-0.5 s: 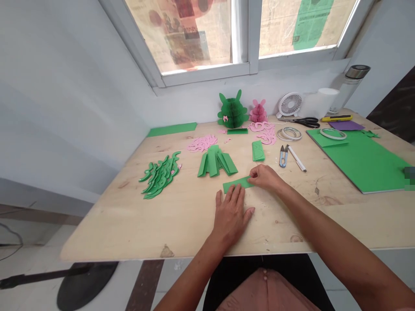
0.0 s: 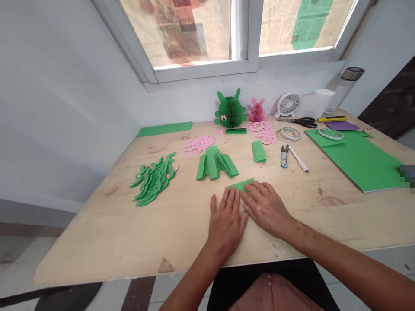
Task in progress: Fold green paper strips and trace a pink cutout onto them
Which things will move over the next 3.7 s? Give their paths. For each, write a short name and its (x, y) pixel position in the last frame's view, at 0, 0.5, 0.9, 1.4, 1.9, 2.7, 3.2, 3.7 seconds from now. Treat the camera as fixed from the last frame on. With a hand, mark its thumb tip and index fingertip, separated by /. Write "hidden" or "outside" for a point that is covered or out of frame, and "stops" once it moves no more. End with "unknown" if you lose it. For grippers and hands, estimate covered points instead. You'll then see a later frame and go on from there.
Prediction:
green paper strip: (240, 185) (242, 186) (240, 186) (240, 186) (240, 187) (239, 188) (239, 186) (244, 198)
left hand: (244, 211)/(240, 193) (244, 212)/(240, 193) (252, 211)/(247, 192) (235, 214)/(229, 198) (241, 218)/(237, 197) (229, 197)/(234, 191) (223, 192)/(229, 196) (247, 195)/(245, 196)
right hand: (247, 202)/(243, 196) (263, 198)/(259, 189) (255, 200)/(251, 190) (256, 200)/(252, 191) (248, 205)/(243, 194) (250, 194)/(243, 186) (251, 184)/(249, 190) (244, 181)/(246, 186)

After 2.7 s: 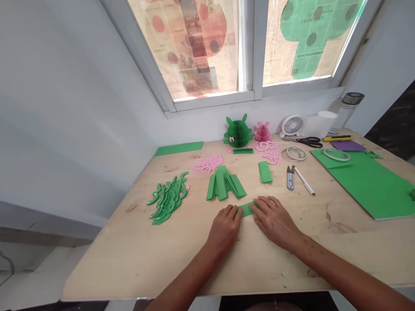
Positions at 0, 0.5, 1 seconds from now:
green paper strip: (246, 209) (246, 207) (252, 221)
left hand: (237, 218)/(242, 212) (231, 213)/(237, 217) (254, 219)/(252, 219)
right hand: (257, 216)/(250, 208) (258, 206)/(256, 212) (251, 203)/(253, 208)

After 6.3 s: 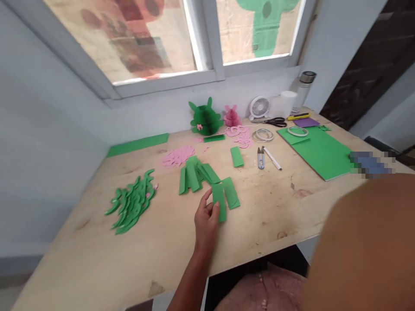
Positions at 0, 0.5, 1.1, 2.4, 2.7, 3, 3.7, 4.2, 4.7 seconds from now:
green paper strip: (219, 202) (221, 201) (218, 203) (232, 197) stops
left hand: (222, 203)/(214, 190) (220, 202)/(211, 188) (221, 200)/(211, 188) (229, 211)/(234, 201) (204, 201)/(207, 189) (181, 198)/(179, 184) (189, 193)/(189, 175) (154, 187)/(155, 181) (159, 183)/(158, 178)

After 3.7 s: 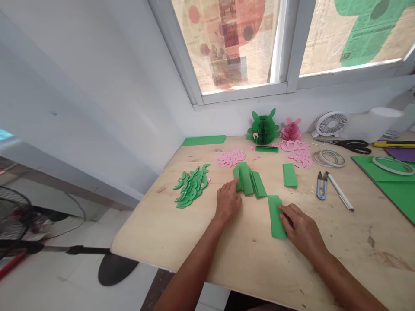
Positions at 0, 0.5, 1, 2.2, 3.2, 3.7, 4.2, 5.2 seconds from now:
pink wavy paper cutout: (208, 180) hidden hidden (252, 208) (291, 234) (282, 220) (279, 219) (277, 220)
left hand: (234, 197)/(238, 179) (208, 180)/(209, 175) (212, 177)/(212, 173) (249, 197)/(244, 184) (282, 214)/(280, 202) (268, 214)/(271, 205) (262, 215)/(270, 207) (266, 232)/(274, 225)
right hand: (282, 215)/(277, 211) (282, 214)/(277, 210) (283, 215)/(277, 212) (287, 209)/(279, 203) (284, 224)/(283, 236) (282, 212)/(286, 224) (287, 217)/(284, 221) (283, 237)/(276, 223)

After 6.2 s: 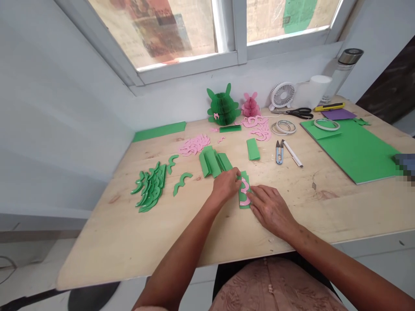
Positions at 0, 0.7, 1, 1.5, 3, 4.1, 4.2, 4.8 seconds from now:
green paper strip: (244, 191) (248, 196) (251, 198) (253, 207) (242, 199) (245, 197) (245, 197) (250, 193)
pink wavy paper cutout: (246, 191) (248, 195) (248, 196) hidden (259, 188) (248, 195) (249, 195) (252, 192)
left hand: (236, 182)/(241, 178) (239, 186)/(238, 183) (243, 186)/(238, 180) (250, 193)/(244, 182) (247, 194)/(243, 185) (248, 190)/(243, 184) (249, 190)/(243, 184) (249, 195)/(249, 193)
right hand: (252, 205)/(245, 196) (253, 205)/(245, 195) (253, 200)/(245, 190) (252, 201)/(245, 193) (256, 188)/(257, 179) (253, 199)/(249, 201) (253, 199)/(250, 204) (254, 195)/(255, 203)

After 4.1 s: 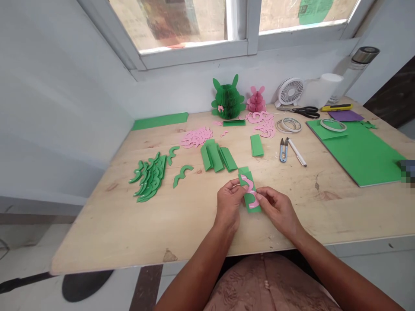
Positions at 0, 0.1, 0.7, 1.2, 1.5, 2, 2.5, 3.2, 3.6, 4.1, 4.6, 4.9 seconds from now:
left hand: (252, 186)/(246, 180) (253, 186)/(247, 180) (254, 192)/(252, 190) (254, 189)/(250, 193) (252, 188)/(248, 193) (251, 188)/(249, 192) (251, 193)/(251, 194) (253, 192)/(249, 197) (255, 195)/(252, 199) (254, 194)/(250, 200) (255, 195)/(249, 201) (256, 197)/(251, 199)
right hand: (256, 196)/(252, 197) (256, 196)/(252, 201) (258, 191)/(257, 199) (256, 193)/(256, 201) (264, 189)/(260, 200) (259, 194)/(258, 203) stops

